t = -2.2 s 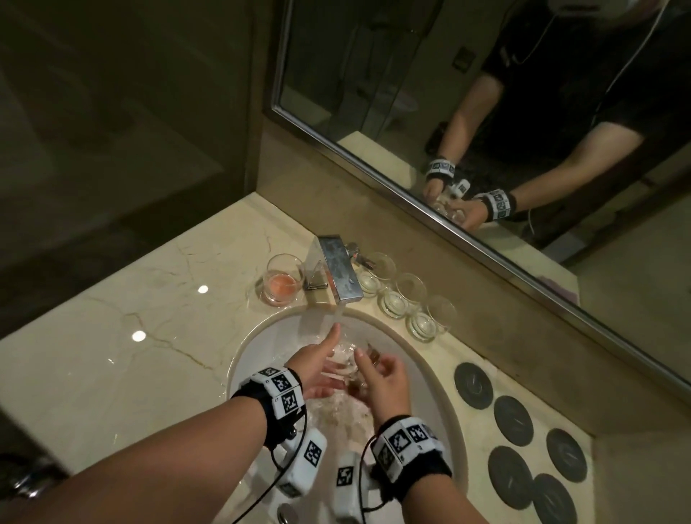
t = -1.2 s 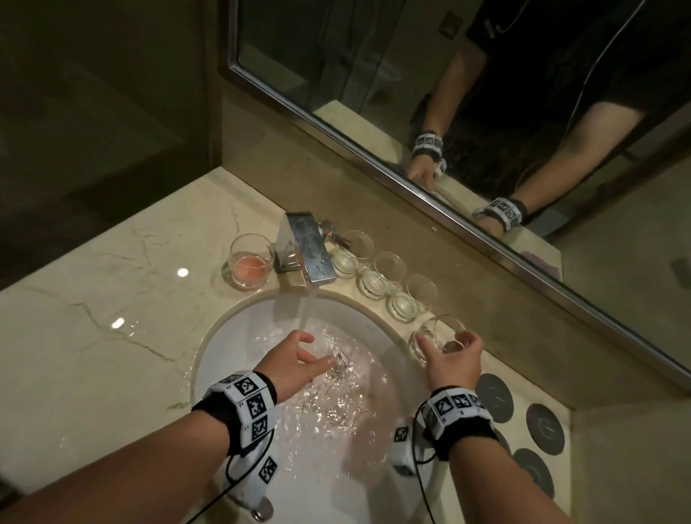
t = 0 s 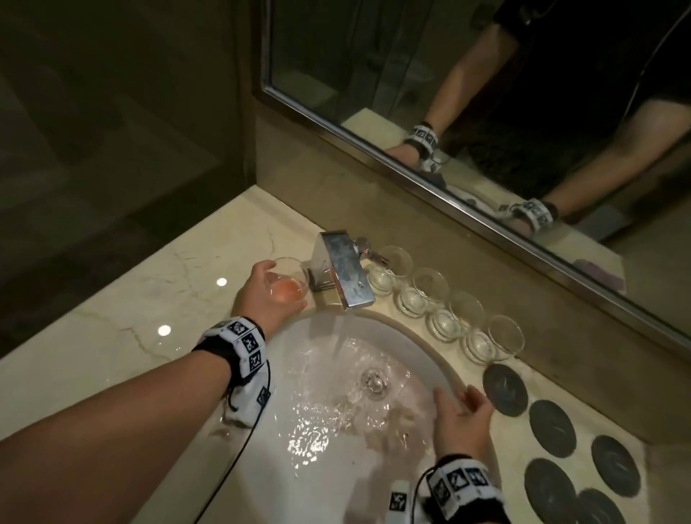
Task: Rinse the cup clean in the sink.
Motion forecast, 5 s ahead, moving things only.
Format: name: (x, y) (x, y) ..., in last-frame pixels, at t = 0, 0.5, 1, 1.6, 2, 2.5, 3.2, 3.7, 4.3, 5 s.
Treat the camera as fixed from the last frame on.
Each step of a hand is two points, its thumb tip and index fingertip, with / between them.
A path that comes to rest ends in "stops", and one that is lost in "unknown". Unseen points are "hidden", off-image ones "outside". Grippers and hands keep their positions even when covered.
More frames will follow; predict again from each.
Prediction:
clear glass cup: (287, 283) (350, 342) (361, 345) (360, 343) (362, 345) (363, 342) (365, 341) (360, 342) (362, 343) (387, 359)
left hand: (310, 301)/(277, 263) (372, 344)/(341, 325) (368, 336)/(348, 320) (372, 338)/(351, 322) (375, 347)/(358, 324) (373, 349)/(356, 326) (374, 347)/(353, 319) (374, 356)/(355, 322) (372, 352)/(354, 317) (369, 381)/(360, 369)
right hand: (439, 387)/(460, 383) (372, 352)/(372, 348) (388, 341)/(360, 348) (385, 337)/(357, 349) (392, 330)/(359, 343) (382, 337)/(357, 344) (384, 331)/(370, 339) (390, 332)/(352, 343) (383, 333)/(359, 344) (361, 357)/(391, 334)

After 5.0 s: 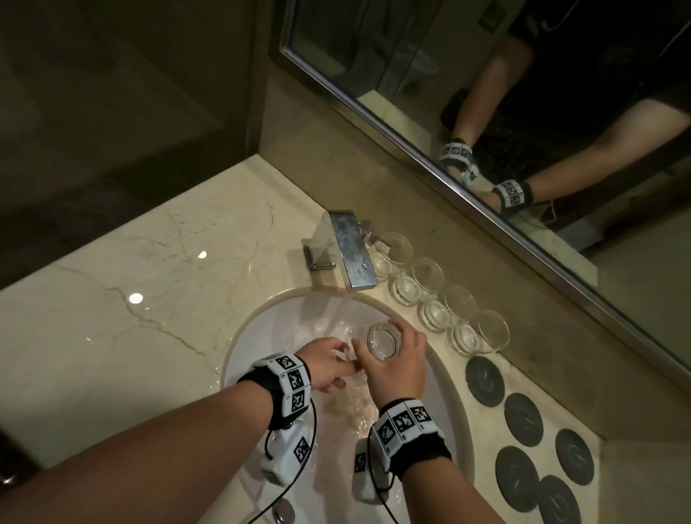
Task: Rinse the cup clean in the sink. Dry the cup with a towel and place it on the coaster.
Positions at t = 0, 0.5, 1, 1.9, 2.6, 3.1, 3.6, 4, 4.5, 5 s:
clear glass cup: (382, 342) (353, 341) (356, 394) (295, 251) (284, 260) stops
grey and purple towel: hidden hidden outside outside outside outside outside outside outside (544, 474)
left hand: (361, 363)/(351, 351) (353, 325)/(335, 326) (358, 369)/(355, 381) (311, 277)/(279, 233) (311, 292)/(264, 226) (213, 377)/(208, 369) (278, 350)/(272, 346) (491, 434)/(485, 428) (560, 511)/(549, 505) outside/(578, 425)
right hand: (356, 338)/(387, 319) (368, 322)/(341, 343) (380, 367)/(352, 415) (377, 405)/(388, 417) (382, 376)/(388, 386) (398, 272)/(397, 238) (394, 303)/(408, 265) outside outside outside

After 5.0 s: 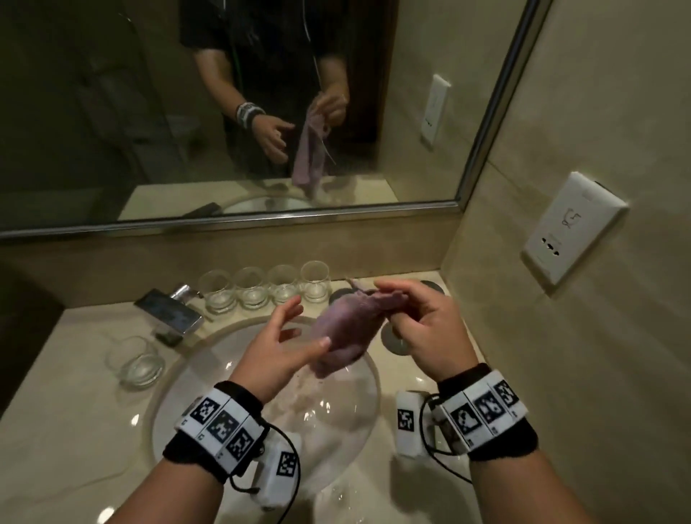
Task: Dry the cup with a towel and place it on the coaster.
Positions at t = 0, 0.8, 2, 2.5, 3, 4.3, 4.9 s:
clear glass cup: (135, 362) (135, 362) (135, 362) (135, 362) (135, 362) (136, 363) (188, 326)
grey and purple towel: (351, 327) (311, 334) (198, 416) (182, 413) (215, 417) hidden hidden
left hand: (328, 339)/(307, 295) (271, 318)/(273, 327) (131, 347)/(158, 358) (77, 349)/(89, 364) (117, 382)/(87, 359) (155, 391)/(139, 334) (188, 369)/(190, 302)
right hand: (392, 316)/(376, 280) (334, 289)/(320, 274) unknown

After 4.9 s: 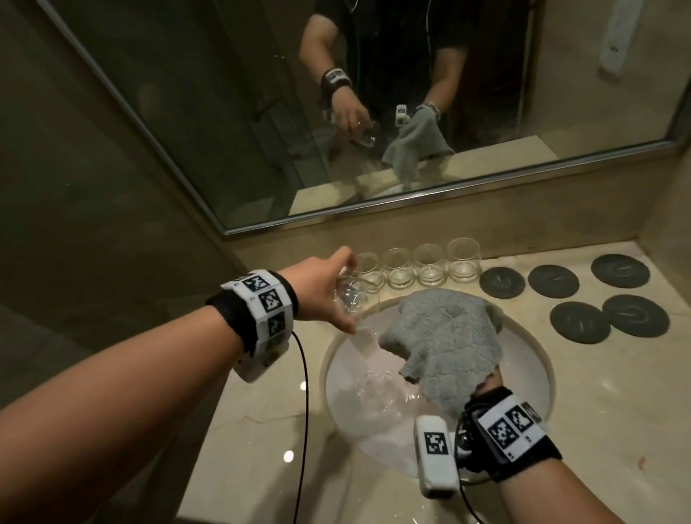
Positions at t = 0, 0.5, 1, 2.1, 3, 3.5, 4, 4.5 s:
clear glass cup: (355, 293) (374, 323) (400, 328) (414, 328) (396, 331) (396, 330) (399, 335) (400, 335)
grey and purple towel: hidden (416, 361) (425, 376) (435, 364) (420, 367) (429, 358) (419, 377) (426, 374)
left hand: (358, 328)/(355, 272) (375, 281)/(374, 312) (404, 290)/(390, 308) (399, 303)/(399, 311) (372, 296)/(382, 316) (362, 289)/(384, 323) (386, 313)/(385, 313) (376, 303)/(387, 315)

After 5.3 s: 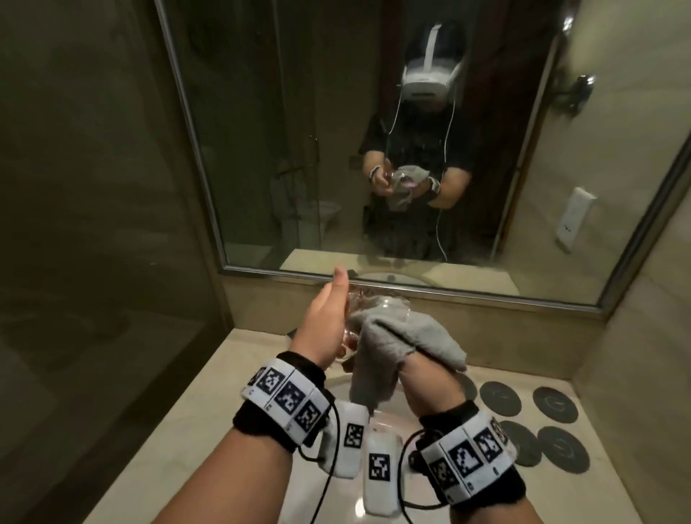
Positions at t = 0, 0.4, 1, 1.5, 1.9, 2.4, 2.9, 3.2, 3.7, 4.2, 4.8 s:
clear glass cup: (376, 316) (379, 324) (348, 325) (327, 329) (325, 338) (319, 342) (307, 343) (302, 340) (309, 338) (297, 341) (312, 360)
grey and purple towel: (396, 344) (404, 350) (363, 359) (341, 365) (341, 372) (337, 376) (332, 385) (322, 382) (325, 374) (368, 352) (354, 363)
left hand: (351, 267)/(368, 289) (355, 277)/(371, 310) (324, 300)/(338, 308) (301, 312)/(315, 308) (297, 308)/(320, 326) (299, 316)/(311, 333) (298, 335)/(308, 323) (293, 327)/(303, 314) (280, 320)/(302, 321) (270, 323)/(279, 322) (297, 339)/(315, 335)
right hand: (365, 326)/(358, 319) (371, 335)/(366, 333) (341, 337)/(334, 331) (324, 347)/(318, 338) (316, 360)/(313, 354) (309, 366)/(309, 360) (316, 351)/(315, 349) (305, 357)/(301, 346) (306, 353)/(307, 345) (321, 364)/(356, 352) (323, 356)/(339, 351)

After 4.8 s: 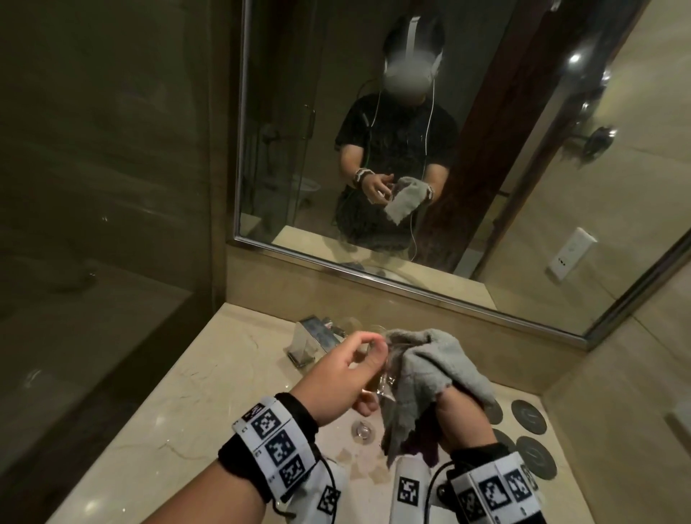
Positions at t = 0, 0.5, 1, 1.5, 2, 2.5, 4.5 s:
clear glass cup: (385, 367) (390, 362) (378, 351) (376, 354) (381, 364) (392, 359) (388, 365)
grey and purple towel: (426, 376) (432, 373) (416, 376) (408, 371) (418, 382) (423, 388) (427, 401)
left hand: (388, 347)/(389, 342) (387, 343)/(387, 341) (387, 353)/(382, 322) (373, 326)/(374, 327) (386, 352)/(384, 336) (403, 357)/(395, 333) (407, 386)/(402, 341)
right hand: (401, 366)/(400, 359) (402, 363)/(394, 390) (393, 357)/(384, 352) (394, 348)/(374, 353) (407, 354)/(386, 361) (419, 361)/(400, 363) (415, 367)/(397, 372)

